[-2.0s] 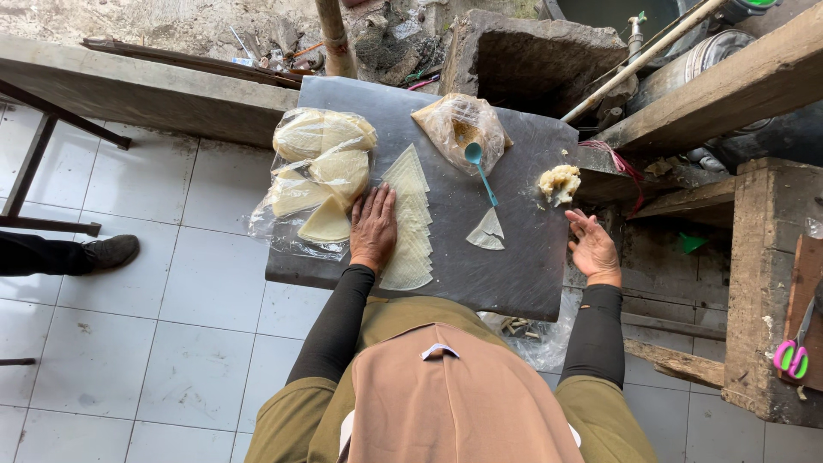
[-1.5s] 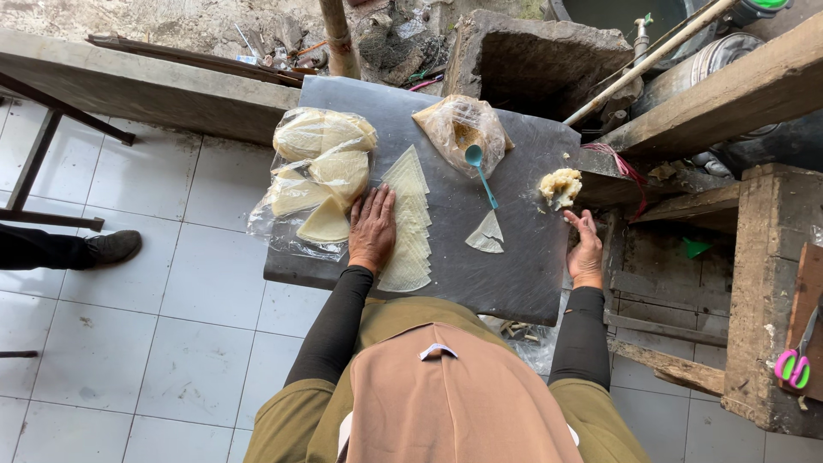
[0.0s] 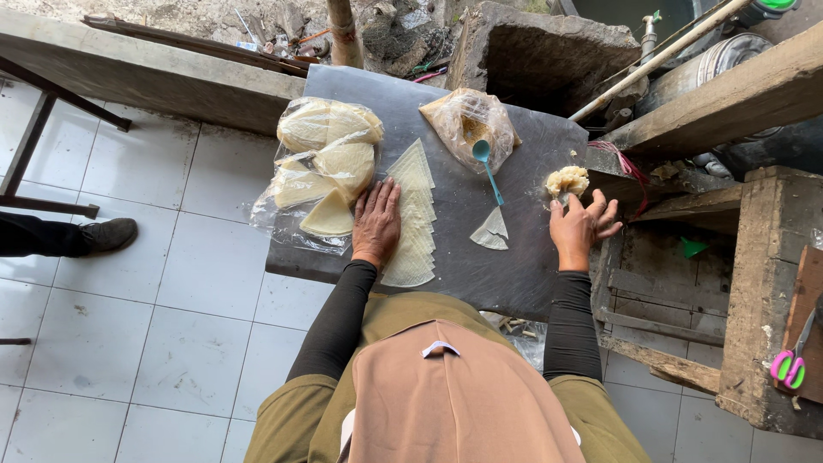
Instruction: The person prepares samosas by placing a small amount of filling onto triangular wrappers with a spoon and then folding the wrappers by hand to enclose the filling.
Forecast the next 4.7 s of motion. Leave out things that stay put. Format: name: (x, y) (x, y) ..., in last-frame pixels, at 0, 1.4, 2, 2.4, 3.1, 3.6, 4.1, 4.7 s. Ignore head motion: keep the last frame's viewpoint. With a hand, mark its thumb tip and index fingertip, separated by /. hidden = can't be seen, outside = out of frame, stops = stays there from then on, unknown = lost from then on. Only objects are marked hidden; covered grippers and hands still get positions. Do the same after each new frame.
right hand: (552, 204)/(568, 198) (431, 218)/(419, 201) (438, 202)/(423, 183) (436, 205)/(410, 199) (438, 175)/(411, 163) (428, 186)/(413, 166) (443, 189)/(411, 168) (440, 175)/(415, 153)

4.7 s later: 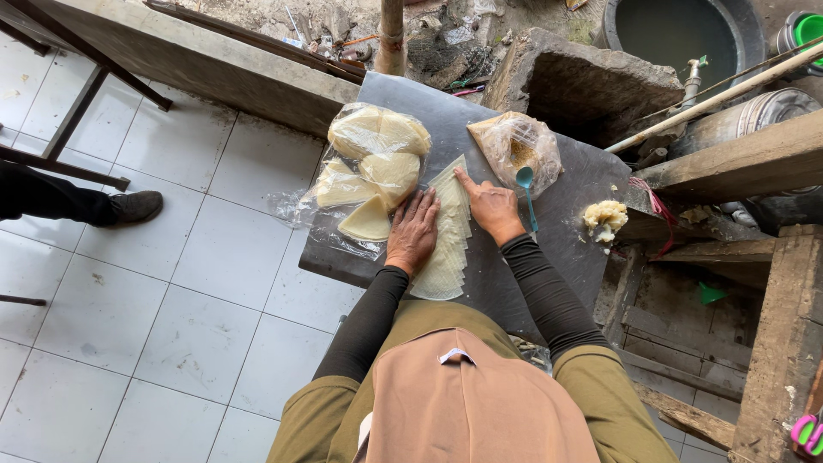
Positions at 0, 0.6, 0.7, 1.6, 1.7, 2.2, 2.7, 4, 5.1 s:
right hand: (480, 192)/(458, 168) (486, 199)/(459, 174) (484, 216)/(456, 199) (452, 198)/(453, 169) (451, 194)/(457, 167) (451, 189)/(464, 160) (452, 187)/(465, 162) (463, 183)/(473, 166) (451, 180)/(462, 158)

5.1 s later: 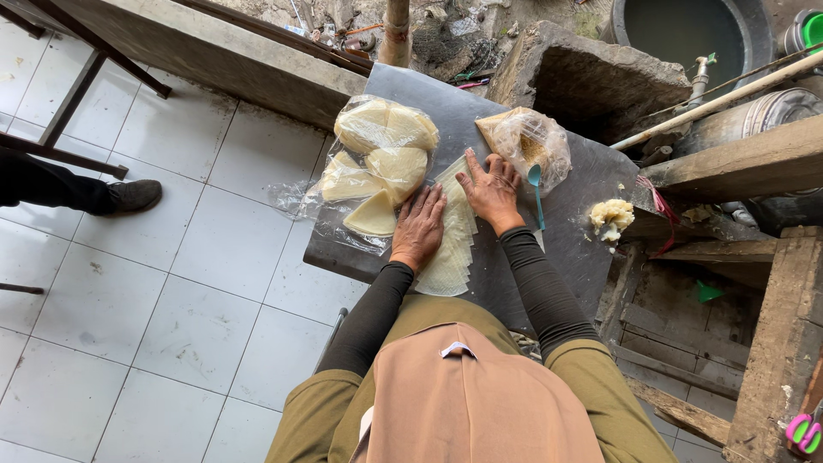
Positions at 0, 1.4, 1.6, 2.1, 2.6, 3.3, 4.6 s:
left hand: (439, 216)/(443, 194) (439, 216)/(443, 194) (439, 216)/(443, 195) (441, 214)/(444, 193) (441, 214)/(445, 194) (444, 215)/(442, 195) (500, 255)/(518, 239)
right hand: (457, 176)/(469, 154) (605, 243)/(595, 238) (625, 256)/(628, 244) (585, 258)/(606, 238) (602, 262)/(601, 247) (541, 267)/(549, 247) (562, 241)/(531, 235)

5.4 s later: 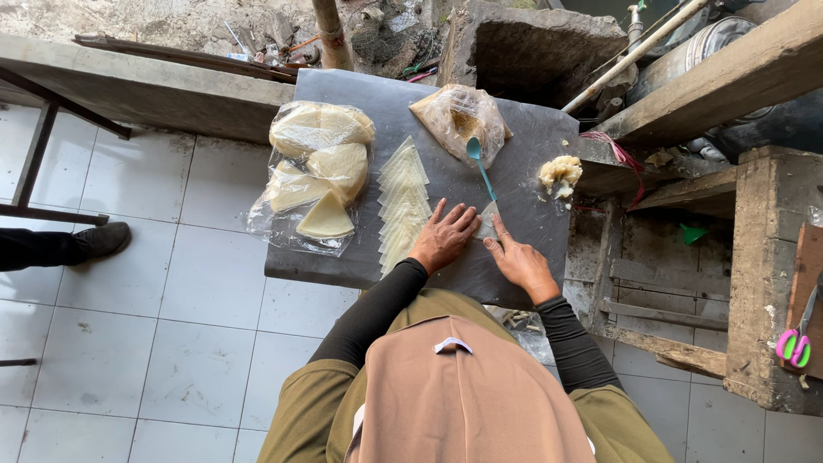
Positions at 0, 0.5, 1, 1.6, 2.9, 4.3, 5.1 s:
small blue plastic spoon: (481, 165) (481, 165) (481, 165) (481, 165) (481, 165) (474, 132) (478, 146)
left hand: (466, 236)/(479, 216) (465, 234)/(478, 214) (461, 231)/(475, 215) (380, 254)/(378, 248) (395, 262)/(383, 254) (391, 269)/(384, 262) (392, 271)/(385, 264)
right hand: (484, 239)/(495, 210) (476, 259)/(504, 214) (496, 241)/(507, 229) (448, 239)/(451, 222) (460, 220)/(467, 203) (480, 146)/(485, 143) (495, 160)/(490, 160)

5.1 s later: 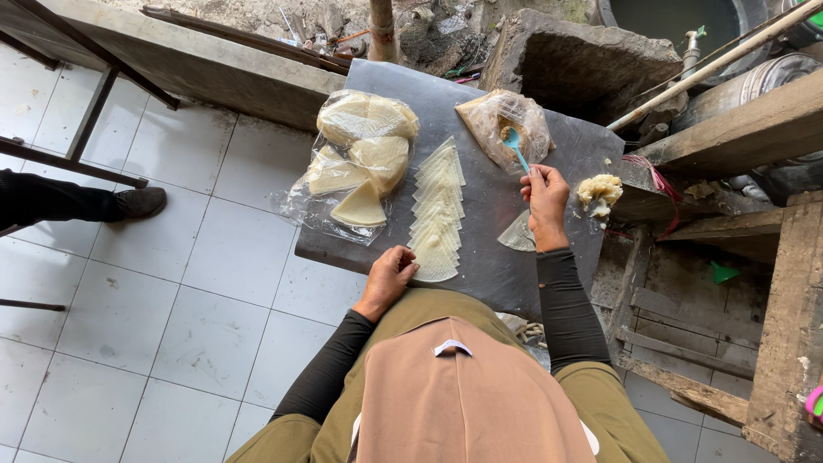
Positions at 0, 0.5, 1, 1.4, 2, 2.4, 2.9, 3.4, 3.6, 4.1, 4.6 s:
small blue plastic spoon: (518, 152) (493, 207) (446, 263) (441, 264) (452, 252) (525, 156) (507, 143) stops
right hand: (533, 168)/(529, 168) (515, 226)/(511, 222) (470, 273)/(469, 268) (471, 277)/(463, 265) (479, 268)/(478, 260) (542, 170)/(543, 168) (480, 241)/(481, 236) (456, 274)/(455, 268) (457, 269)/(454, 265) (445, 267)/(443, 260) (439, 266)/(440, 257)

